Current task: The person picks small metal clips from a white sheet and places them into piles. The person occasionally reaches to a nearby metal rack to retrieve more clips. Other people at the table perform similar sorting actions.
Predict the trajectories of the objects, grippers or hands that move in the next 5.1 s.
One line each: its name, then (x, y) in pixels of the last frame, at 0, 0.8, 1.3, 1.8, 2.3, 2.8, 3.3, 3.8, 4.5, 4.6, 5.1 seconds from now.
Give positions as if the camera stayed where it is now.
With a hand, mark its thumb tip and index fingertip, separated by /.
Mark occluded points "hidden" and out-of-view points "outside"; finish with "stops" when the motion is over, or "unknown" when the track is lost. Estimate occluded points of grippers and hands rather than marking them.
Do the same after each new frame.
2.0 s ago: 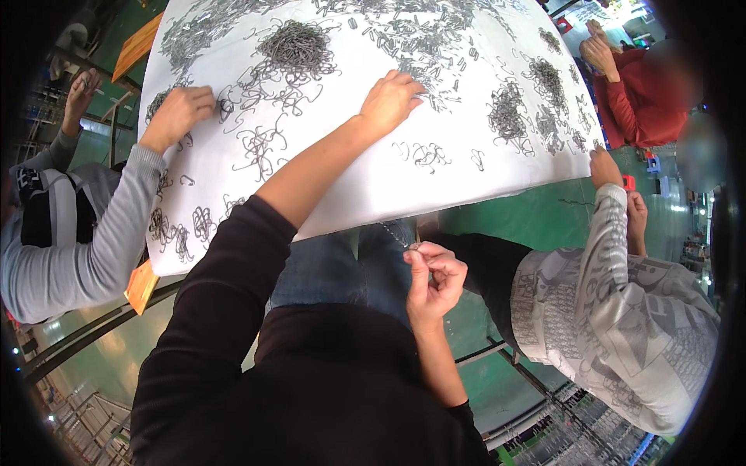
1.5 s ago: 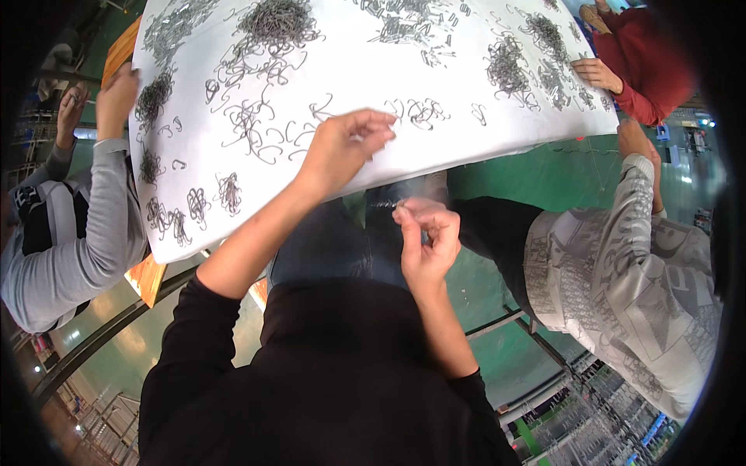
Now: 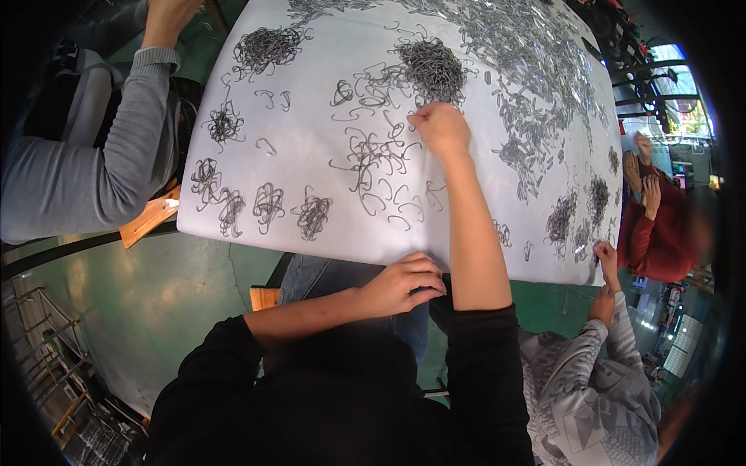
thin chain of linked metal clips and hooks: hidden (449, 296) (451, 299) (452, 293) (440, 298) (424, 290) (428, 300) hidden hidden hidden (440, 288)
curved metal hook: (411, 115) (464, 299) (467, 309) hidden hidden hidden hidden hidden hidden hidden hidden
curved metal hook: hidden hidden hidden hidden hidden hidden hidden hidden (399, 127) (409, 136) (453, 287)
left hand: (437, 295)/(441, 290) (443, 298)/(452, 294) (470, 237)/(478, 225) (490, 188)/(507, 177) (501, 182)/(497, 174) (471, 209)/(473, 201) (433, 295)/(433, 288) (422, 288)/(429, 283) (423, 284)/(427, 278) (424, 285)/(428, 279) (430, 291)/(435, 285)
right hand: (417, 120)/(421, 120) (464, 306)/(478, 299) (460, 313)/(474, 325) (449, 308)/(462, 319) (441, 306)/(453, 316) (431, 301)/(442, 309) (430, 302)/(442, 307) (457, 237)/(459, 235) (404, 136)/(407, 134) (411, 140)/(415, 142) (457, 291)/(473, 284)

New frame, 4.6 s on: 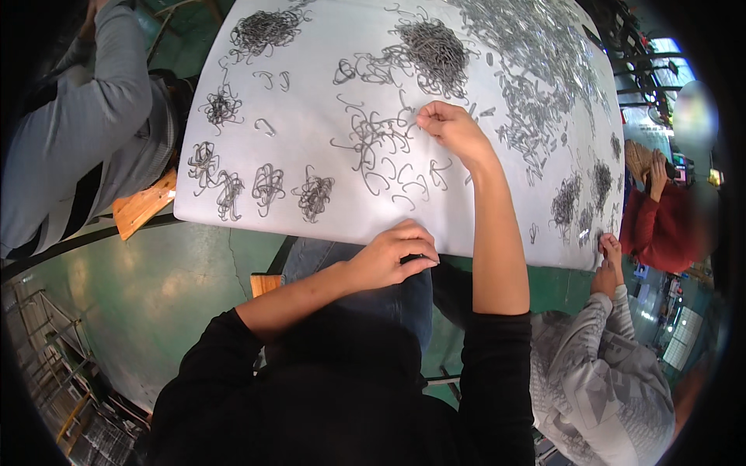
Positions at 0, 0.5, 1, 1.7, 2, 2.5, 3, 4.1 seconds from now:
thin chain of linked metal clips and hooks: hidden (446, 270) (461, 276) (441, 270) (438, 272) (451, 281) hidden hidden
curved metal hook: (413, 115) (460, 269) (478, 274) (459, 279) (456, 278) hidden hidden hidden
left hand: (430, 267)/(434, 260) (436, 273)/(441, 267) (446, 276)/(454, 270) (451, 178)/(460, 170) (457, 179)/(467, 171) (452, 275)/(456, 266) (451, 284)/(457, 278) (436, 274)/(437, 268)
right hand: (415, 120)/(418, 122) (463, 273)/(479, 266) (472, 283)/(485, 291) (452, 286)/(465, 296) (450, 284)/(460, 295) (444, 286)/(456, 298) (439, 282)/(446, 297) (394, 128)/(401, 128)

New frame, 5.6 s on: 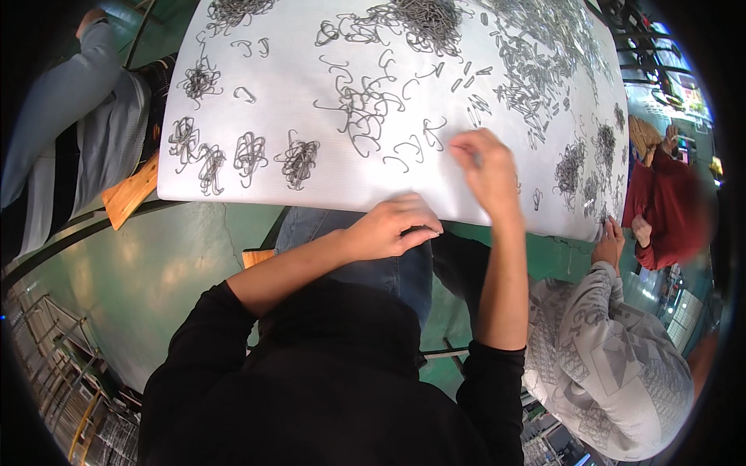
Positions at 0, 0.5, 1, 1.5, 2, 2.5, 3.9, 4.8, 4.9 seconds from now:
left hand: (430, 236)/(435, 230) (432, 237)/(440, 227) (435, 240)/(436, 234) (435, 244)/(435, 239) (434, 240)/(437, 234) (438, 243)/(443, 237) (425, 57)/(427, 49) (445, 229)/(450, 221) (445, 235)/(451, 227)
right hand: (458, 149)/(458, 144) (404, 122)/(410, 122) (501, 156)/(505, 150) (341, 111)/(359, 68) (366, 47)/(375, 50) (476, 169)/(491, 156) (451, 254)/(472, 258) (439, 242)/(457, 245) (439, 242)/(456, 244)

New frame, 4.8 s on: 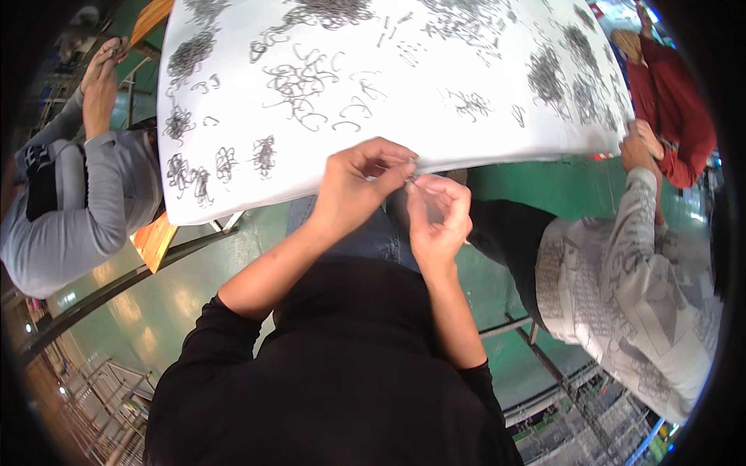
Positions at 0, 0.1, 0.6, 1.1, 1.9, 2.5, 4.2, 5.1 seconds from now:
curved metal hook: hidden hidden hidden hidden hidden (302, 55) (435, 178) (430, 187)
left hand: (407, 169)/(411, 160) (409, 175)/(414, 165) (410, 183)/(414, 172) (410, 185)/(413, 177) (410, 188)/(413, 179) (410, 187)/(412, 180) (409, 188)/(409, 161) (375, 46)/(379, 39)
right hand: (412, 186)/(429, 182) (413, 187)/(429, 183) (437, 119)/(437, 112) (363, 43)/(341, 32) (348, 46)/(331, 45) (309, 53)/(310, 51) (434, 185)/(454, 177) (431, 195)/(451, 202)

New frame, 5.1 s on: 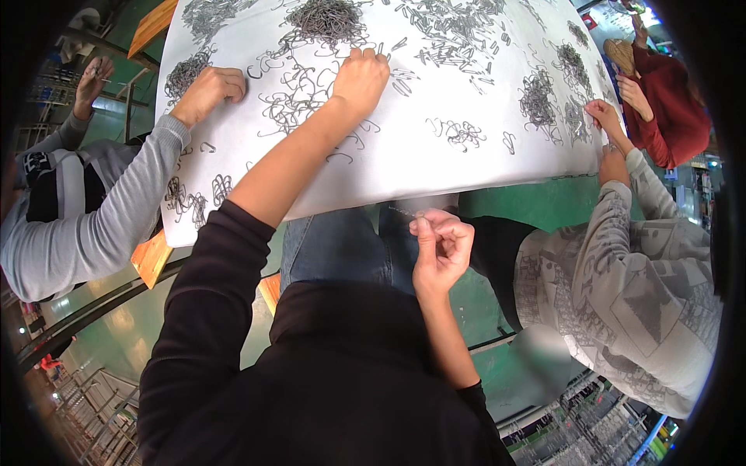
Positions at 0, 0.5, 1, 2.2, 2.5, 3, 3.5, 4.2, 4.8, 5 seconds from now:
curved metal hook: hidden hidden hidden (404, 131) (414, 202) (418, 208) (407, 214) hidden hidden hidden
left hand: (367, 74)/(371, 66) (410, 195)/(408, 190) (403, 213)/(406, 205) (401, 214)/(400, 207) (394, 211)/(397, 202) (386, 158)/(388, 141) (395, 100)/(397, 91) (394, 208)/(395, 199) (394, 211)/(397, 204) (395, 215)/(397, 208)
right hand: (419, 221)/(438, 228) (413, 222)/(428, 228) (426, 202)/(444, 189) (400, 136)/(409, 127) (415, 206)/(431, 200) (416, 216)/(434, 215) (405, 222)/(422, 219) (399, 220)/(416, 218) (385, 108)/(388, 107) (350, 71)/(357, 73)

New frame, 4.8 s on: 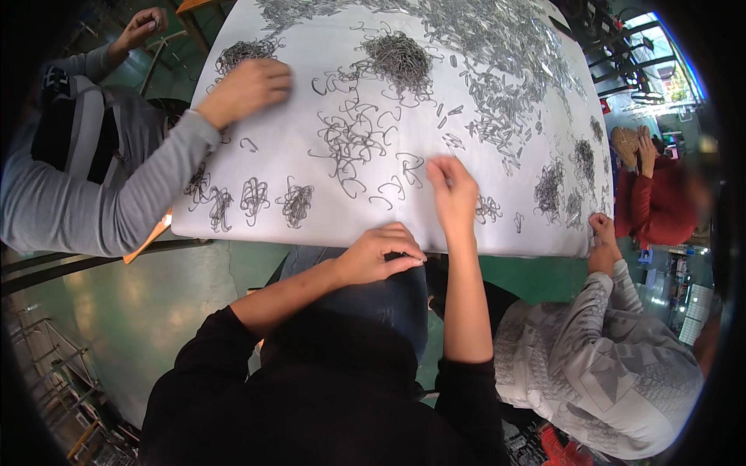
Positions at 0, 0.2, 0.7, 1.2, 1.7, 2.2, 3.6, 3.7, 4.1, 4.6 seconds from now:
right hand: (432, 167)/(433, 166) (405, 117)/(409, 120) (478, 187)/(483, 184) (396, 62)/(404, 41) (439, 85)/(434, 66) (424, 109)/(420, 99) (472, 190)/(476, 190) (465, 186)/(468, 182) (399, 131)/(397, 126) (426, 123)/(425, 120)

